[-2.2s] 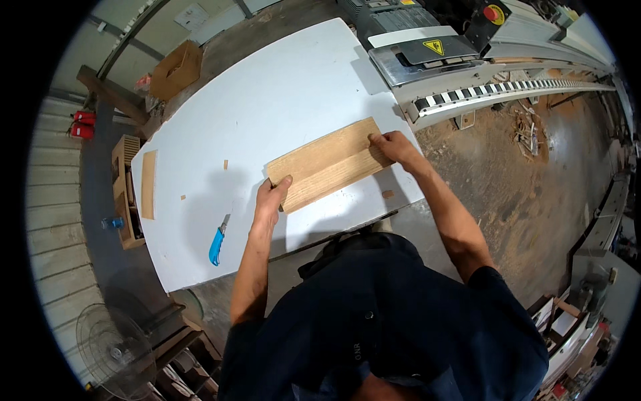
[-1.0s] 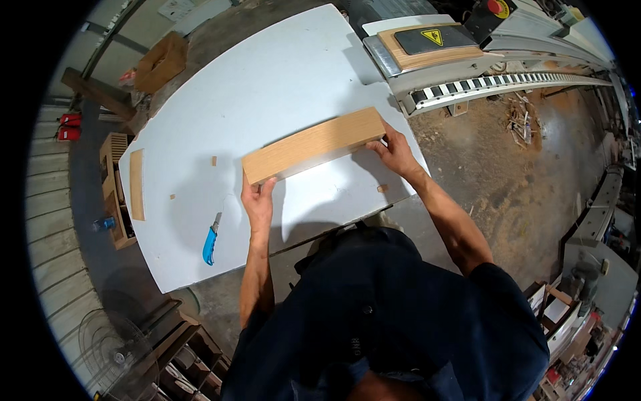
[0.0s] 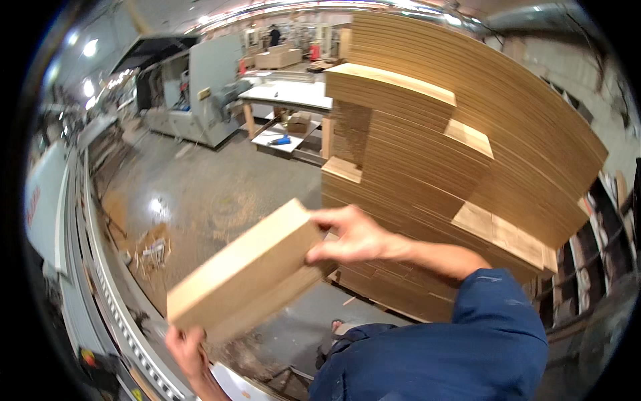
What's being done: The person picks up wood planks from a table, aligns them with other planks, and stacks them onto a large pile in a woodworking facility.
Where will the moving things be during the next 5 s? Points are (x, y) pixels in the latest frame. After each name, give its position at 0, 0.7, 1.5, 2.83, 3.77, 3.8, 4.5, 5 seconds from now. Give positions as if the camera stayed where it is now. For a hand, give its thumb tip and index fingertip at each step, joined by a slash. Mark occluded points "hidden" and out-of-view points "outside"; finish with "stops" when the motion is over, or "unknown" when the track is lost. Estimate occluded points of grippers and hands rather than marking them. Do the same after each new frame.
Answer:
stack of wood planks: (250, 273) (393, 67) (394, 72) (395, 71) (412, 67) (412, 67) hidden hidden
left hand: (197, 332)/(190, 317) (341, 41)/(337, 48) (326, 41)/(334, 61) (321, 41)/(336, 43) (406, 103)/(382, 52) (412, 108)/(389, 56) (260, 318)/(234, 318) outside
right hand: (312, 258)/(296, 221) (450, 68)/(456, 83) (455, 80)/(458, 98) (472, 87)/(472, 87) (436, 156)/(462, 131) (432, 161)/(457, 134) (287, 248)/(277, 239) (233, 391)/(216, 386)

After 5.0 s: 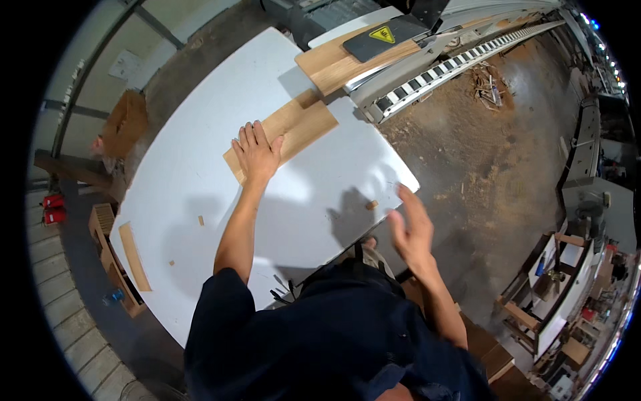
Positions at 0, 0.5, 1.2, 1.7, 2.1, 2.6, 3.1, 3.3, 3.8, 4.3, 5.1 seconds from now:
stack of wood planks: (282, 137) (304, 171) (308, 173) hidden hidden hidden hidden hidden hidden (300, 176) (301, 178)
wood plank: (346, 60) (346, 60) (322, 78) (308, 165) (306, 169) (312, 172) hidden hidden hidden hidden hidden
wood plank: hidden hidden hidden (363, 56) (363, 56) (370, 57) (319, 166) (316, 162) (314, 164) (298, 173) (300, 175)
left hand: (278, 139)/(256, 122) (291, 179)/(274, 161) (326, 117)/(311, 65) (313, 212)/(292, 165) (311, 213)/(289, 160) (349, 96)/(330, 49) (289, 227)/(266, 177) (297, 214)/(268, 173) (301, 202)/(271, 172) (280, 207)/(247, 193) (279, 215)/(243, 197)
right hand: (390, 212)/(401, 190) (330, 135)/(334, 107) (386, 190)/(389, 168) (281, 182)/(278, 152) (336, 126)/(338, 104) (386, 196)/(388, 175) (288, 209)/(282, 180) (275, 195)/(275, 161) (330, 115)/(338, 98) (355, 161)/(352, 154) (352, 177)/(349, 145)

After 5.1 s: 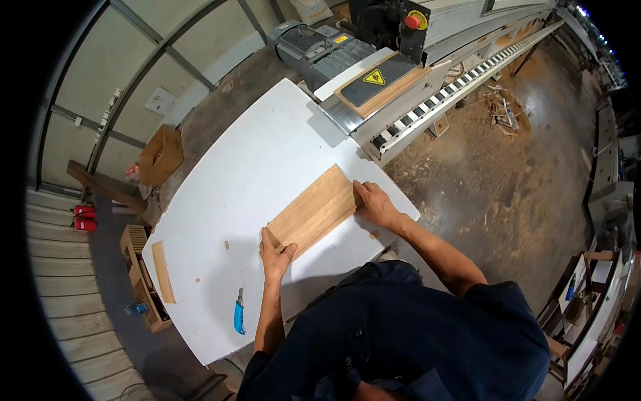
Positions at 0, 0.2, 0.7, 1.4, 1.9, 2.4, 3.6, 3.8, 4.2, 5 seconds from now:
stack of wood planks: (314, 214) (314, 216) (320, 217) (320, 217) (320, 217) (309, 215) (300, 211) (305, 209) (417, 243) hidden
wood plank: (381, 95) (381, 95) (369, 96) (297, 208) (290, 212) (308, 209) hidden hidden hidden hidden
left hand: (295, 246)/(265, 229) (298, 228)/(264, 212) (356, 135)/(334, 93) (306, 258)/(288, 219) (304, 256)/(281, 220) (280, 240)/(275, 234) (266, 242)/(262, 233) (267, 238)/(262, 227) (347, 211)/(349, 192) unknown
right hand: (360, 212)/(356, 183) (359, 208)/(355, 185) (376, 220)/(380, 200) (285, 230)/(282, 203) (339, 150)/(342, 141) (333, 183)/(341, 184) (350, 206)/(347, 182) (353, 203)/(352, 180) (451, 276)/(467, 258) unknown

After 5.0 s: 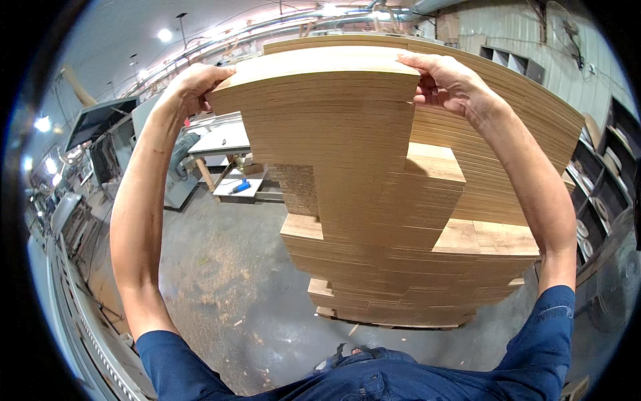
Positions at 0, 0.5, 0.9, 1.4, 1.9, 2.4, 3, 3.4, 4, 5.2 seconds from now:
stack of wood planks: (316, 72) (332, 79) (331, 75) (325, 79) (324, 79) (329, 75) (333, 76) (330, 76) (305, 76) hidden
left hand: (233, 68)/(229, 84) (265, 66)/(256, 83) (257, 53)/(248, 43) (205, 64)/(237, 53) (237, 67)/(285, 62) (245, 69)/(283, 69) (254, 72)/(295, 68) (261, 87)/(295, 83) (229, 76)/(250, 51) (300, 352)/(269, 358)
right hand: (399, 59)/(408, 76) (410, 54)/(419, 78) (399, 46)/(416, 45) (452, 55)/(444, 59) (449, 68)/(429, 74) (444, 67)/(431, 74) (457, 84)/(445, 82) (465, 84)/(453, 80) (463, 91)/(471, 95) (293, 310)/(277, 297)

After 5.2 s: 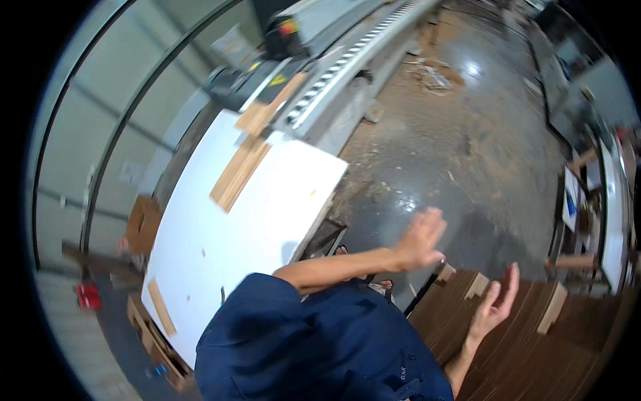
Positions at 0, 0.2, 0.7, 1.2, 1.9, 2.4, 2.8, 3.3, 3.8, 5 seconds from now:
wood plank: (239, 173) (239, 173) (256, 184) (260, 192) (265, 195) hidden hidden hidden hidden hidden
wood plank: (268, 106) (268, 106) (268, 106) (268, 106) (266, 126) (264, 188) (265, 202) (266, 198) (265, 196) hidden
wood plank: hidden hidden hidden hidden hidden hidden hidden (305, 72) (276, 103) (255, 185)
left hand: (440, 258)/(442, 222) (306, 180)/(285, 166) (265, 198)/(248, 189) (263, 214)/(247, 204) (267, 159)/(242, 136) (267, 235)/(242, 212) (267, 218)/(245, 207) (280, 230)/(250, 203) (279, 226)/(249, 200) (279, 214)/(255, 185)
right hand: (499, 283)/(515, 267) (444, 260)/(454, 244) (255, 208)/(256, 188) (277, 160)/(275, 141) (308, 175)/(305, 160) (251, 224)/(243, 206) (254, 180)/(256, 162) (301, 155)/(297, 145) (278, 123)/(282, 136) (245, 199)/(244, 190)

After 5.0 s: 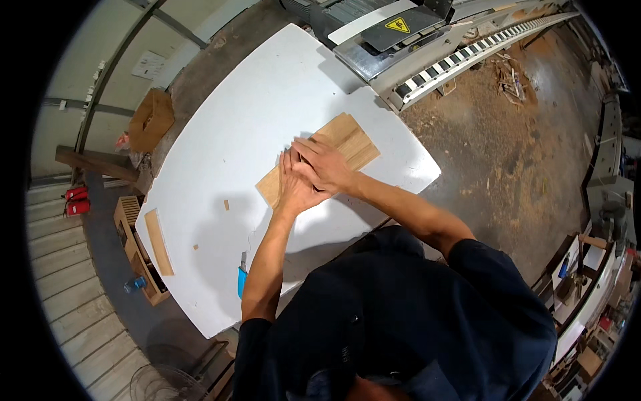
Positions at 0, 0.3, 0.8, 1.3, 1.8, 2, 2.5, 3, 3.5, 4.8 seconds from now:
wood plank: (320, 157) (311, 166) (318, 159) (312, 159) (308, 163) (319, 161) (322, 165) (322, 165) hidden hidden
wood plank: hidden hidden hidden (422, 37) (422, 37) (422, 37) (368, 56) (328, 153) (311, 167) (319, 164)
left hand: (331, 189)/(313, 146) (328, 194)/(305, 151) (329, 192)/(311, 148) (281, 189)/(254, 180) (280, 192)/(255, 183) (287, 195)/(258, 186) (323, 174)/(295, 154) (339, 185)/(308, 140) (329, 200)/(307, 155) (331, 201)/(309, 155)
right hand: (299, 168)/(297, 150) (311, 134)/(317, 106) (351, 145)/(356, 137) (348, 139)/(353, 140) (345, 138)/(352, 138) (357, 99)/(359, 107) (352, 80)/(353, 84) (312, 213)/(316, 219) (306, 152)/(307, 122) (360, 139)/(362, 144)

